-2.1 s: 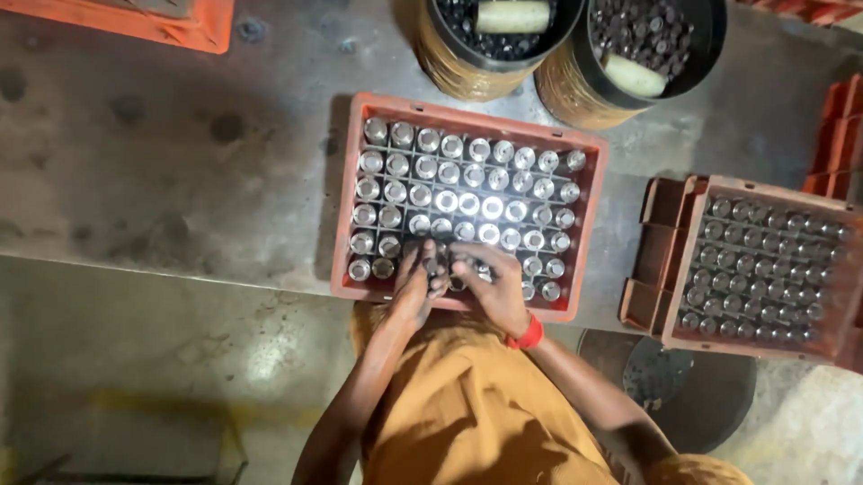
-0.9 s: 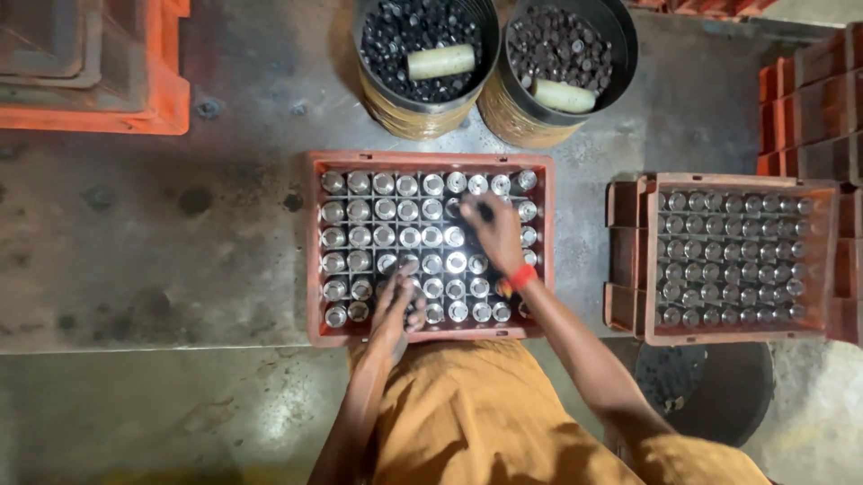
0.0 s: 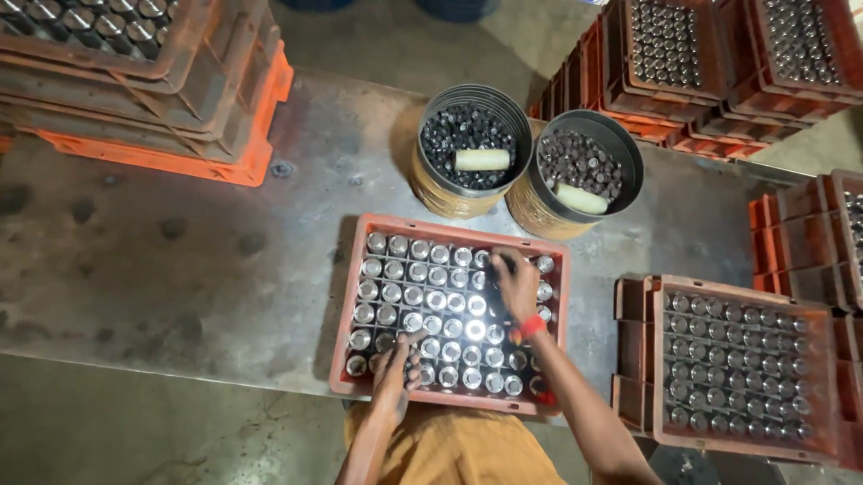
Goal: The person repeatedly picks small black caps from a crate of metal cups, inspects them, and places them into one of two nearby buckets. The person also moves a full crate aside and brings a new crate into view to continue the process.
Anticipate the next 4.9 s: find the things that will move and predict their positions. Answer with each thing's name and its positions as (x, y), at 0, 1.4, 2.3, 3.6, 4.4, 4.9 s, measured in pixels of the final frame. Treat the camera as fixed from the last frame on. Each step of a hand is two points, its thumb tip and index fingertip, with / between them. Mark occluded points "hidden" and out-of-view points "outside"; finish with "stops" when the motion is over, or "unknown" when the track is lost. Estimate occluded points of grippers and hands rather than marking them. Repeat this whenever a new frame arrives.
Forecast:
handful of small black caps: (409, 361) (437, 381) (450, 374) (446, 371) (457, 365) (439, 375)
left hand: (407, 339)/(421, 334) (438, 364)/(449, 359) (454, 371)/(453, 353) (442, 364)/(452, 352) (463, 359)/(461, 344) (441, 354)/(443, 358)
right hand: (493, 253)/(495, 247) (457, 383)/(452, 369) (461, 379)/(451, 371) (524, 293)/(527, 285) (467, 383)/(464, 361) (535, 290)/(540, 285)

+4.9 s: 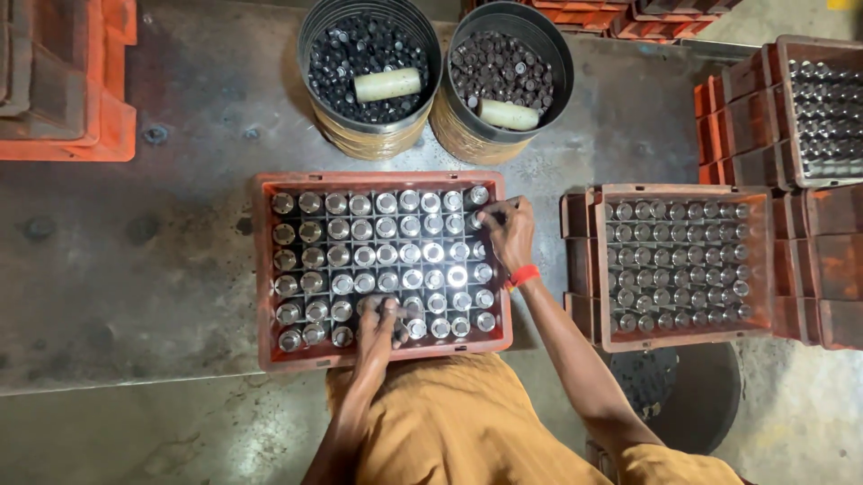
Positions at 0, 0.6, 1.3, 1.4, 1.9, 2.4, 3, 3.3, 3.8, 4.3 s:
cream plastic cylinder: (508, 115) (508, 115) (508, 115) (508, 115) (502, 114) (550, 122) (531, 293) (532, 320) (509, 335) (508, 305)
handful of small black caps: (394, 321) (402, 320) (347, 328) (322, 324) hidden hidden hidden (242, 275) stops
left hand: (392, 300)/(396, 303) (402, 306)/(405, 293) (357, 312)/(360, 307) (332, 309)/(325, 303) (278, 253)/(265, 269) (271, 260)/(260, 284) (267, 258)/(254, 282) (258, 256)/(252, 267) (257, 262)/(254, 262) (258, 267)/(248, 269)
right hand: (481, 216)/(486, 210) (426, 310)/(423, 297) (480, 185)/(499, 183) (500, 174)/(512, 177) (495, 128)/(493, 99) (564, 119)/(585, 79) (522, 298)/(558, 257) (522, 336)/(547, 310) (499, 348)/(507, 331) (499, 316)/(510, 296)

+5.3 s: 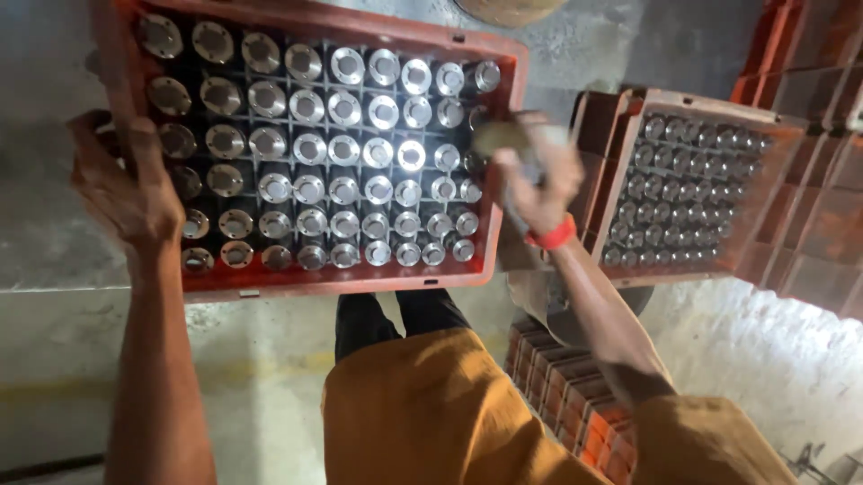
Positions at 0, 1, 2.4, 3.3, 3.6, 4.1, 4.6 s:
cream plastic cylinder: (519, 139) (483, 82) (440, 142) (483, 166) (477, 138) (463, 172) (445, 206)
handful of small black caps: (111, 140) (115, 149) (144, 131) hidden hidden hidden hidden
left hand: (137, 127)/(123, 135) (151, 135)/(120, 134) (178, 113)/(140, 119) (193, 85)/(173, 110) (191, 84)/(171, 112) (177, 78)/(165, 110) (182, 80)/(170, 106)
right hand: (504, 151)/(529, 120) (474, 82)/(500, 46) (427, 147)/(438, 119) (459, 177)/(479, 148) (450, 147)/(469, 118) (438, 190)/(453, 162) (427, 228)/(437, 207)

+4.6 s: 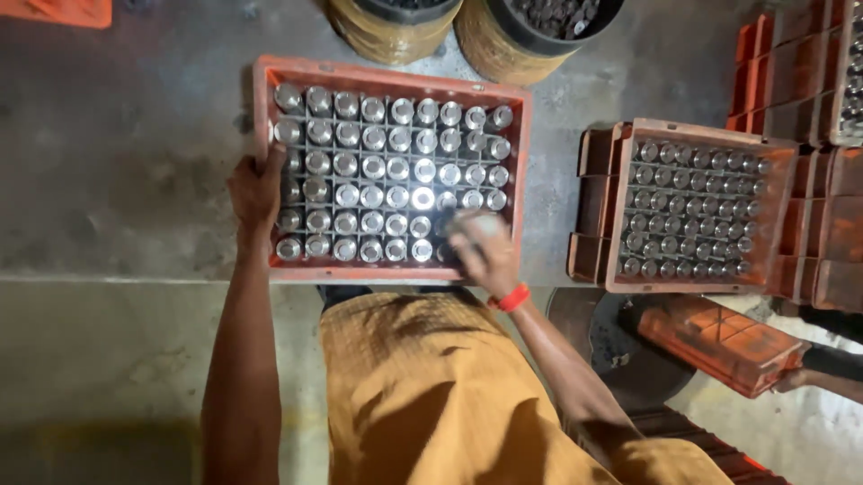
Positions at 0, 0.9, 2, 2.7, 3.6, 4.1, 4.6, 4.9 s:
cream plastic cylinder: (473, 225) (495, 245) (447, 211) (450, 200) (449, 117) (431, 91) (402, 94) (376, 81)
left hand: (284, 141)/(270, 162) (285, 136)/(271, 159) (287, 210)/(244, 200) (288, 210)/(246, 200) (287, 210)/(244, 198) (285, 212)/(244, 201) (292, 210)/(252, 199) (300, 210)/(262, 198)
right hand: (459, 244)/(467, 224) (476, 262)/(491, 242) (432, 230)/(441, 212) (448, 206)/(456, 189) (433, 131)/(442, 101) (428, 103)/(434, 68) (406, 101)/(411, 69) (369, 98)/(371, 60)

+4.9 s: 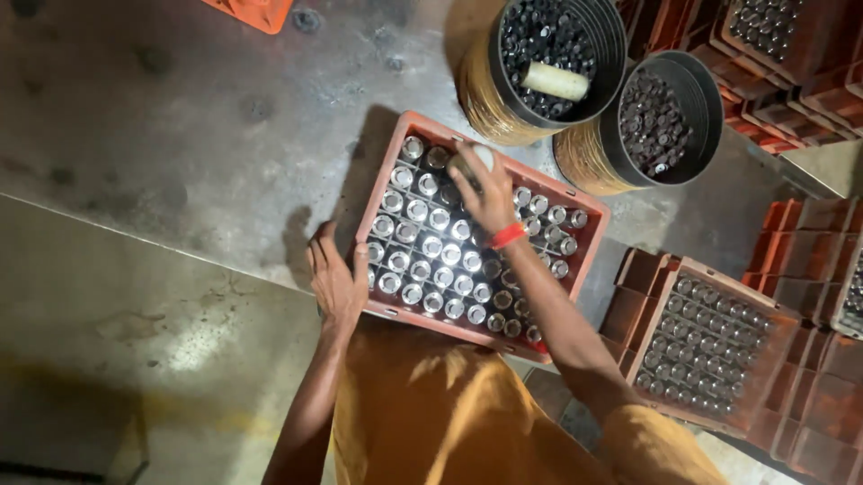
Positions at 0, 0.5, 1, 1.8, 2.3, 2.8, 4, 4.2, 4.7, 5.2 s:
cream plastic cylinder: (473, 160) (500, 201) (503, 221) (462, 280) (468, 291) (465, 297) (434, 268) (433, 254) (415, 227) (443, 201)
left hand: (365, 245)/(333, 223) (370, 244)/(339, 221) (369, 238)/(339, 218) (372, 238)/(343, 216) (373, 235)/(345, 213) (328, 231)/(321, 227) (342, 241)/(333, 233) stops
right hand: (461, 172)/(476, 143) (502, 200)/(522, 176) (487, 226)/(510, 200) (447, 284)/(461, 267) (450, 302)/(465, 285) (445, 305)/(456, 296) (417, 283)/(427, 272) (418, 266)/(427, 251) (405, 236)/(411, 219) (432, 214)/(450, 191)

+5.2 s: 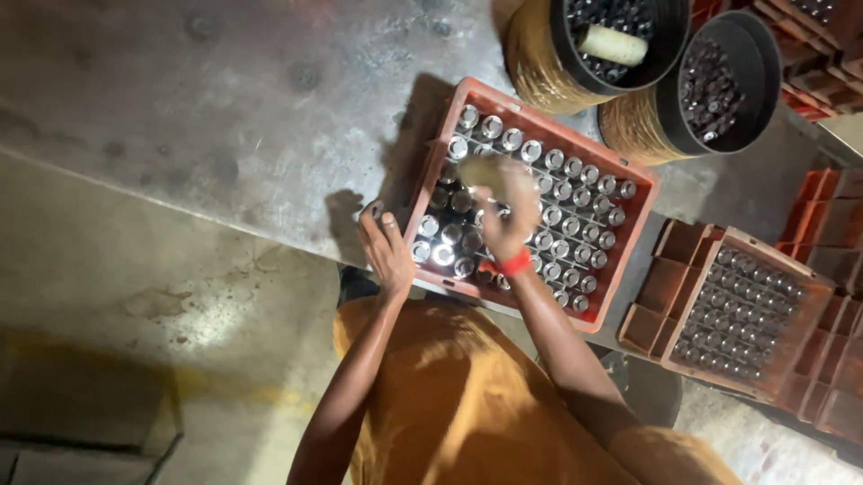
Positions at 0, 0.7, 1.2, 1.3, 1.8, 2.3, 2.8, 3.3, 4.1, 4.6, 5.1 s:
cream plastic cylinder: (492, 172) (485, 204) (488, 143) (504, 135) (493, 159) (508, 110) (565, 121) (528, 144) (530, 267) (504, 230) (509, 216)
handful of small black caps: (378, 213) (380, 212) (380, 214) (381, 215) (380, 219) (383, 220) (383, 221) (379, 220) (366, 216) stops
left hand: (388, 212)/(378, 202) (392, 216)/(380, 204) (391, 216)/(380, 205) (392, 216)/(381, 204) (392, 219)/(380, 207) (393, 222)/(383, 210) (392, 223)/(381, 210) (390, 222)/(378, 209) (374, 216)/(367, 207) (366, 211)/(357, 201) (372, 208)/(362, 200)
right hand: (480, 186)/(500, 162) (464, 218)/(475, 198) (492, 147)/(514, 121) (491, 143)/(509, 113) (479, 168)/(495, 151) (489, 116)/(510, 83) (548, 135)/(581, 109) (523, 152)/(545, 122) (517, 277)/(534, 253) (495, 239)/(503, 224) (491, 232)/(500, 209)

